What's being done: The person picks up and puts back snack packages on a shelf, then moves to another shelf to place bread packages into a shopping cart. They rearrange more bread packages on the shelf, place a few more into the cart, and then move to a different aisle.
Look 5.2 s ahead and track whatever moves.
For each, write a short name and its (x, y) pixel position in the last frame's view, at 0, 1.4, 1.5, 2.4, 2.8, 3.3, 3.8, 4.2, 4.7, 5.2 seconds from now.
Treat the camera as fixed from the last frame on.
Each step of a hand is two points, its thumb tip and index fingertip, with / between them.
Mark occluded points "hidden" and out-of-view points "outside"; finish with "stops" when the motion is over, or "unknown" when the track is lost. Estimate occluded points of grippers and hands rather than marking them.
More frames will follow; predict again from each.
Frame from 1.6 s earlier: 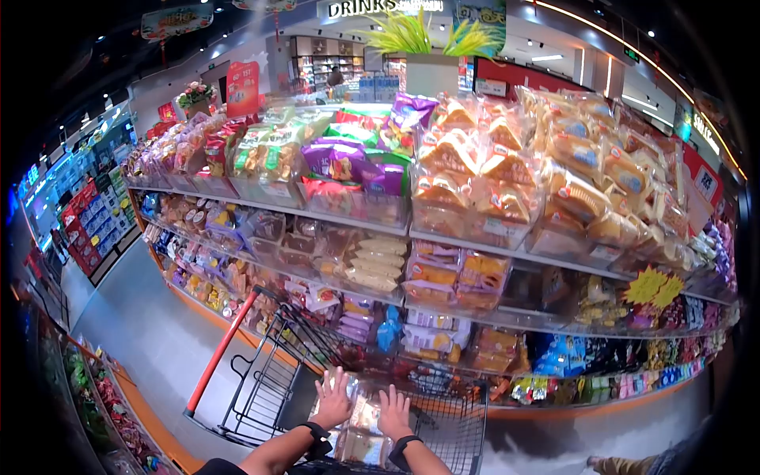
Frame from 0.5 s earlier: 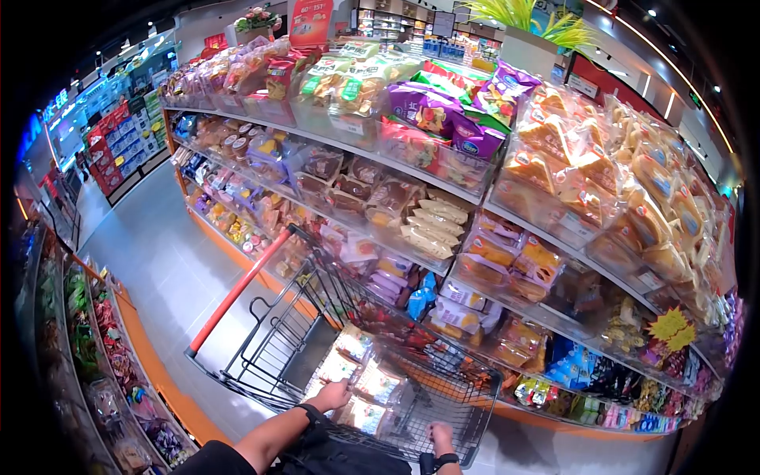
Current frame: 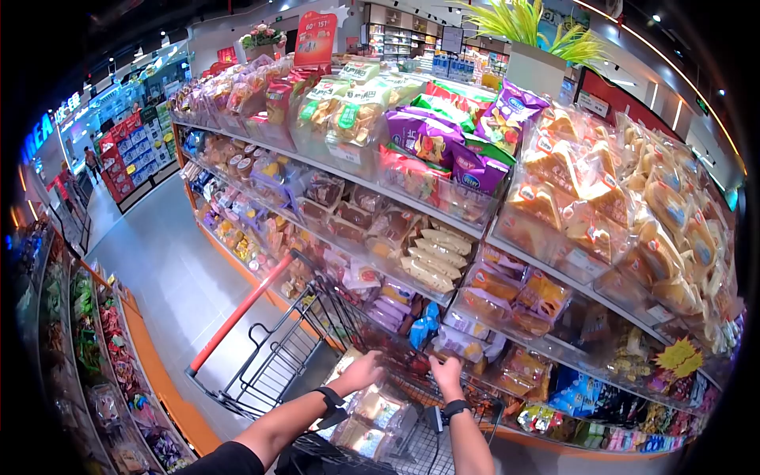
left hand: (381, 369)/(379, 352) (357, 274)/(359, 258) (356, 273)/(356, 257) (358, 280)/(350, 261) (359, 272)/(343, 254) (354, 269)/(345, 256) (357, 271)/(348, 257) (357, 268)/(342, 257) (361, 270)/(354, 263) (357, 271)/(340, 258)
right hand: (432, 358)/(441, 354) (417, 349)/(428, 346) (421, 349)/(429, 347) (370, 302)/(376, 290) (373, 305)/(378, 300) (376, 310)/(379, 303) (374, 309)/(376, 303) (372, 308)/(377, 306) (390, 309)/(393, 306) (373, 288)/(381, 282)

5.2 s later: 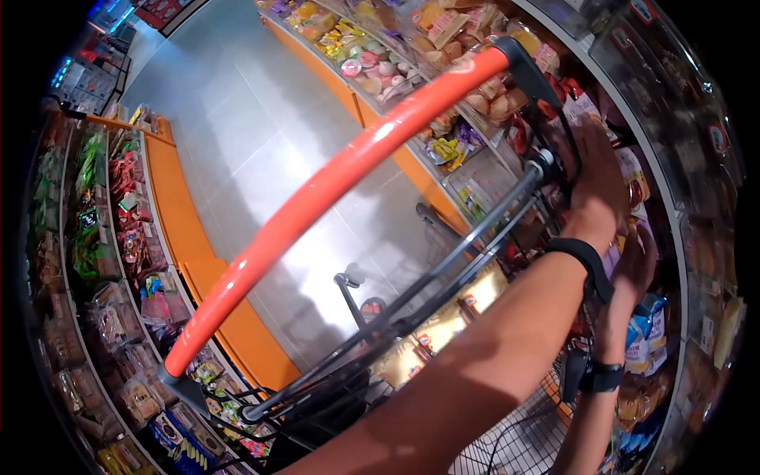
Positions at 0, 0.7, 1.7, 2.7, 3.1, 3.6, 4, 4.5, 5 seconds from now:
white and red pastry packet: (633, 180) (634, 192) (581, 152) (586, 116) (586, 116) (591, 120) (591, 120) (591, 120) hidden
left hand: (618, 181)/(595, 131) (527, 115)/(524, 110) (536, 115)/(521, 86) (548, 156)/(542, 114) (563, 167)/(574, 125) (562, 181)/(585, 140) (567, 165)/(585, 132) (560, 154)/(578, 110) (559, 150)/(582, 119)
right hand: (631, 234)/(638, 227) (633, 200)/(637, 180) (571, 161)/(595, 134) (596, 134)/(609, 122) (591, 184)/(605, 153) (601, 209)/(607, 164) (599, 220)/(610, 186) (602, 269)/(621, 243) (525, 329)/(582, 301)

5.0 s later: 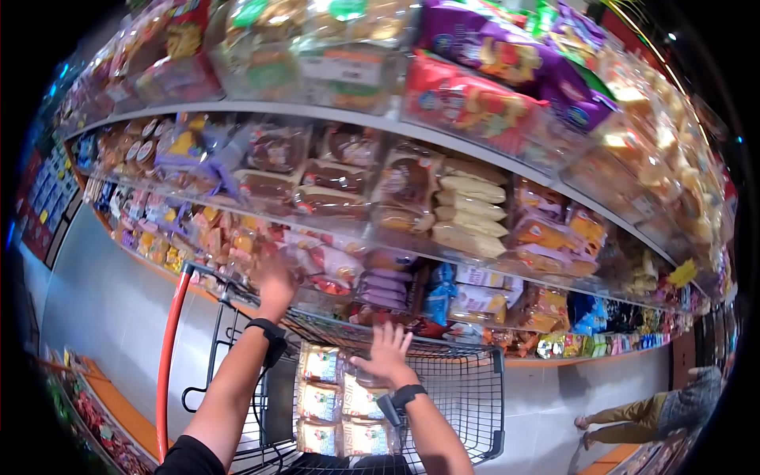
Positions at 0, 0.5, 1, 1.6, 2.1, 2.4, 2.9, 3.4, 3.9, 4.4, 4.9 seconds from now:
purple snack bag with white lettering: (481, 42) (481, 42) (481, 42) (481, 42) (481, 42) (481, 42) (481, 42) (509, 54) (497, 62) (494, 54) (474, 37)
left hand: (286, 275)/(285, 251) (302, 284)/(288, 264) (348, 333)/(317, 311) (363, 332)/(321, 305) (372, 337)/(348, 312) (485, 295)/(499, 264) (614, 211)/(631, 168) (486, 55)/(504, 4) (474, 45)/(486, 32) (474, 35)/(475, 33) outside
right hand: (351, 361)/(379, 321) (369, 371)/(383, 323) (393, 384)/(402, 336) (399, 381)/(407, 327) (399, 364)/(407, 324) (501, 309)/(497, 299) (668, 216)/(674, 192) (597, 102)/(603, 63) (577, 102)/(574, 84) (547, 80)/(553, 35) (504, 55)/(510, 30)

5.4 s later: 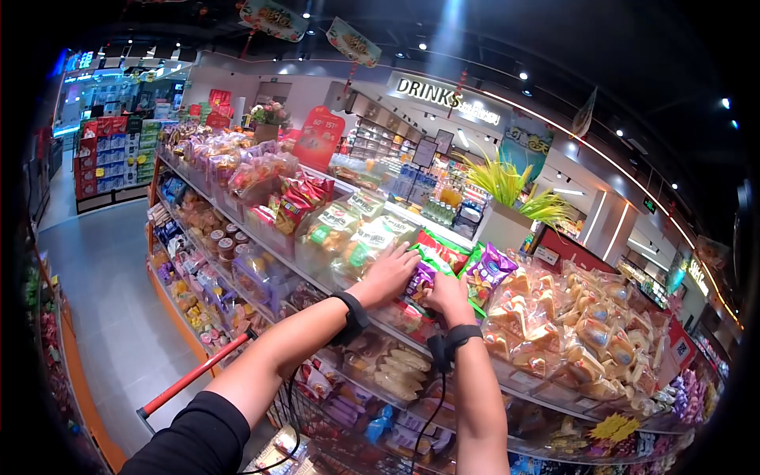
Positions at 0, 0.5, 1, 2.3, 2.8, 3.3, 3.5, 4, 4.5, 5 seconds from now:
dark purple snack bag: (487, 272) (487, 272) (487, 272) (487, 272) (489, 263) (476, 262) (481, 266) (474, 266) (469, 264) (467, 261)
purple snack bag with white lettering: (420, 280) (431, 282) (437, 291) (417, 277) stops
left hand: (411, 277)/(418, 258) (427, 285)/(423, 260) (434, 295)/(435, 261) (418, 337)/(433, 311) (456, 319)/(463, 289) (454, 322)/(457, 280) (452, 325)/(462, 288) (450, 324)/(458, 294) (451, 324)/(455, 295) (466, 317)/(446, 275)
right hand: (425, 291)/(435, 283) (438, 277)/(444, 270) (435, 311)/(450, 290) (445, 319)/(462, 303) (486, 277)/(510, 246) (472, 266)/(486, 246) (477, 260)/(491, 254) (481, 259)/(494, 239) (478, 289)/(483, 240) (470, 283)/(480, 230)

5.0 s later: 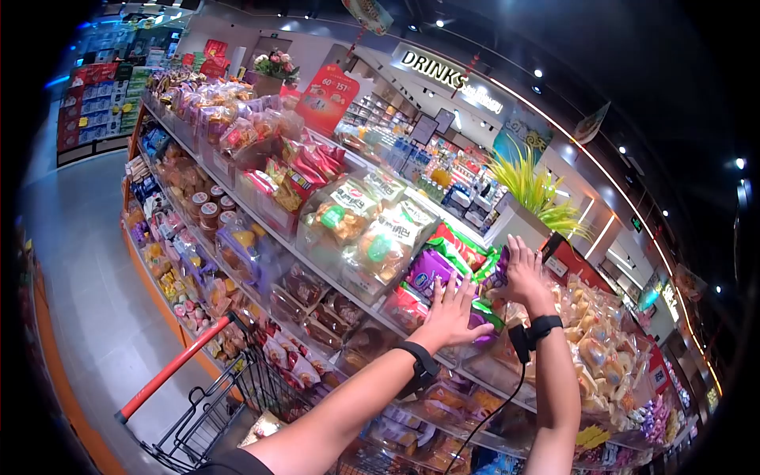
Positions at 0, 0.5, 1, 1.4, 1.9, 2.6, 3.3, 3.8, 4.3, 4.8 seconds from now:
dark purple snack bag: (500, 272) (519, 273) (519, 273) (519, 273) (519, 273) (509, 280) (502, 281) (506, 292) stops
red and green snack bag: (461, 249) (445, 237) (446, 239) (442, 237) (449, 240) (462, 253) stops
left hand: (489, 329)/(470, 280) (483, 333)/(482, 290) (480, 329)/(478, 285) (481, 333)/(479, 291) (478, 336)/(478, 290) (488, 337)/(471, 283) (476, 330)/(477, 285) (439, 290)/(445, 255) (436, 287)/(442, 258) (435, 278)/(439, 249)
right hand: (491, 290)/(511, 237) (447, 257)/(455, 244) (461, 250)/(457, 244) (450, 247)/(451, 243) (458, 262)/(463, 254) (513, 271)/(515, 268) (504, 291)/(510, 273) (451, 297)/(460, 290) (446, 292)/(448, 293) (448, 309)/(451, 296)

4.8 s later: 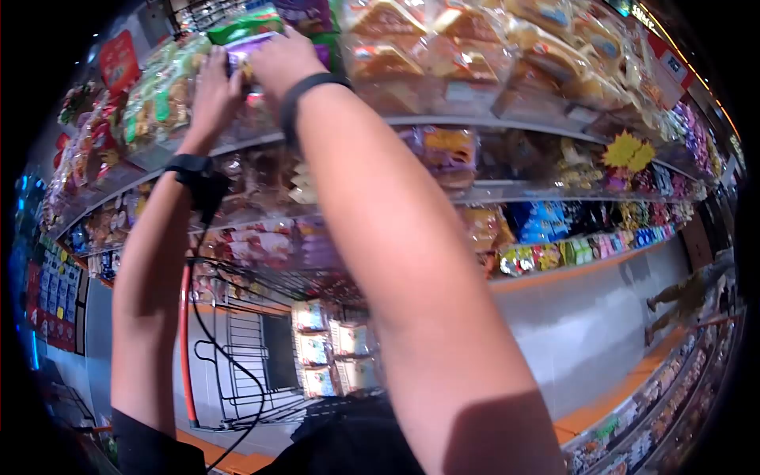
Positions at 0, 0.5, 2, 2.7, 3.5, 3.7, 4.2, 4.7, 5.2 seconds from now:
small white price tag: hidden hidden hidden hidden hidden hidden (444, 223) (439, 241) (438, 234)
left hand: (237, 69)/(218, 46) (234, 70)/(216, 47) (403, 178)/(395, 143) (418, 180)/(418, 145) (433, 247)/(436, 210) (436, 261)/(437, 224) (430, 237)/(409, 210) (424, 232)/(426, 232) (421, 232)/(418, 229)
right hand: (261, 79)/(261, 65) (254, 84)/(257, 62) (429, 166)/(441, 131) (447, 185)/(442, 161) (451, 194)/(452, 186) (450, 192)/(446, 185) (453, 215)/(452, 210) (447, 245)/(439, 244) (449, 241)/(441, 243)

